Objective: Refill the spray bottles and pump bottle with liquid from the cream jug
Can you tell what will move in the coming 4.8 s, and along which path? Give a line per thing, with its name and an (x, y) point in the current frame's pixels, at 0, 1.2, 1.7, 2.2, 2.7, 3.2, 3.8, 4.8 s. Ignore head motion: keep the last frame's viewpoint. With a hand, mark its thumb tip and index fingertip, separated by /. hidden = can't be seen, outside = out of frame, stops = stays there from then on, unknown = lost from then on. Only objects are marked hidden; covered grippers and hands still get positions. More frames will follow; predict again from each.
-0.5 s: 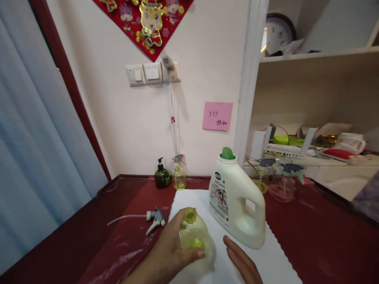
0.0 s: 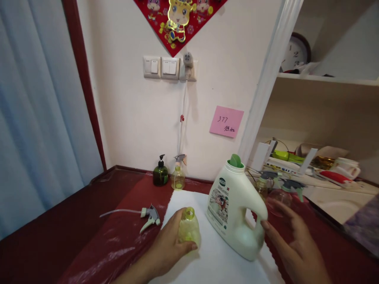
cream detergent jug with green spout: (235, 208) hidden hidden (270, 226) (270, 223) (269, 221) stops

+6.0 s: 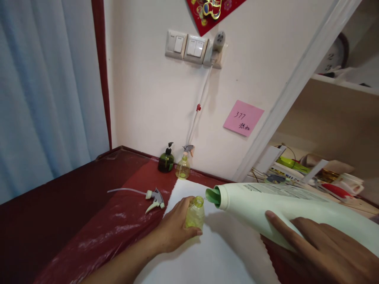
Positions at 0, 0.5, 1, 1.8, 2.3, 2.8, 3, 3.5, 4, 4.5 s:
right hand: (290, 241)/(271, 214) (293, 242)/(272, 216) (291, 244)/(273, 216) (293, 243)/(272, 216) (293, 244)/(270, 215) (295, 245)/(271, 217) (298, 244)/(273, 217) (287, 240)/(268, 216) (288, 243)/(271, 218) (272, 241)/(263, 217)

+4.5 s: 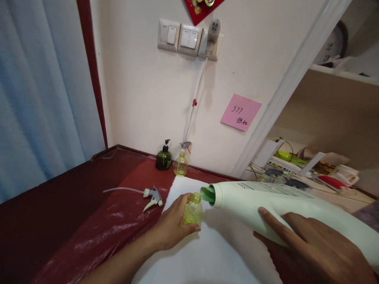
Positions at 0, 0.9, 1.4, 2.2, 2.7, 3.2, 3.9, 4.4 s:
cream detergent jug with green spout: (283, 215) (246, 191) (242, 190) (248, 193) stops
gray spray head with pale green trigger: (154, 196) (154, 196) (154, 196) (154, 196) (153, 193) (162, 180) (188, 143) (197, 154)
left hand: (196, 228)/(195, 197) (195, 220)/(190, 193) (198, 218)/(189, 192) (182, 215)/(186, 189) (154, 191)/(153, 193) unknown
right hand: (270, 235)/(260, 211) (262, 189)/(269, 182) (259, 191)/(268, 184) (194, 210)/(194, 192) stops

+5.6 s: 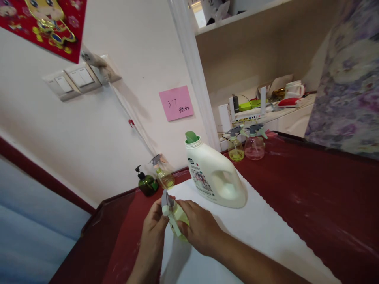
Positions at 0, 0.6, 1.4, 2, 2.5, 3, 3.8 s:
clear yellow spray bottle body: (181, 222) (181, 223) (181, 222) (182, 225) (181, 230) (179, 236) (178, 237)
left hand: (172, 207)/(169, 197) (179, 210)/(173, 196) (175, 207)/(173, 198) (170, 207)/(177, 198) (169, 208)/(177, 199) (177, 211)/(173, 206) (176, 213)/(179, 208)
right hand: (177, 224)/(174, 203) (175, 223)/(173, 204) (177, 223)/(175, 202) (183, 218)/(175, 188) (167, 205)/(167, 203) (167, 207)/(174, 203) (167, 208)/(172, 205)

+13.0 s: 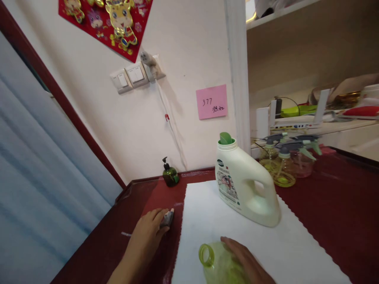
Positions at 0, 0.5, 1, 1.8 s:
cream detergent jug with green spout: (244, 183) (244, 183) (244, 183) (241, 192)
clear yellow spray bottle body: hidden (226, 253) (210, 219) (210, 219)
left hand: (164, 224)/(170, 213) outside/(221, 224) (215, 229)/(204, 200) (213, 236)/(202, 203)

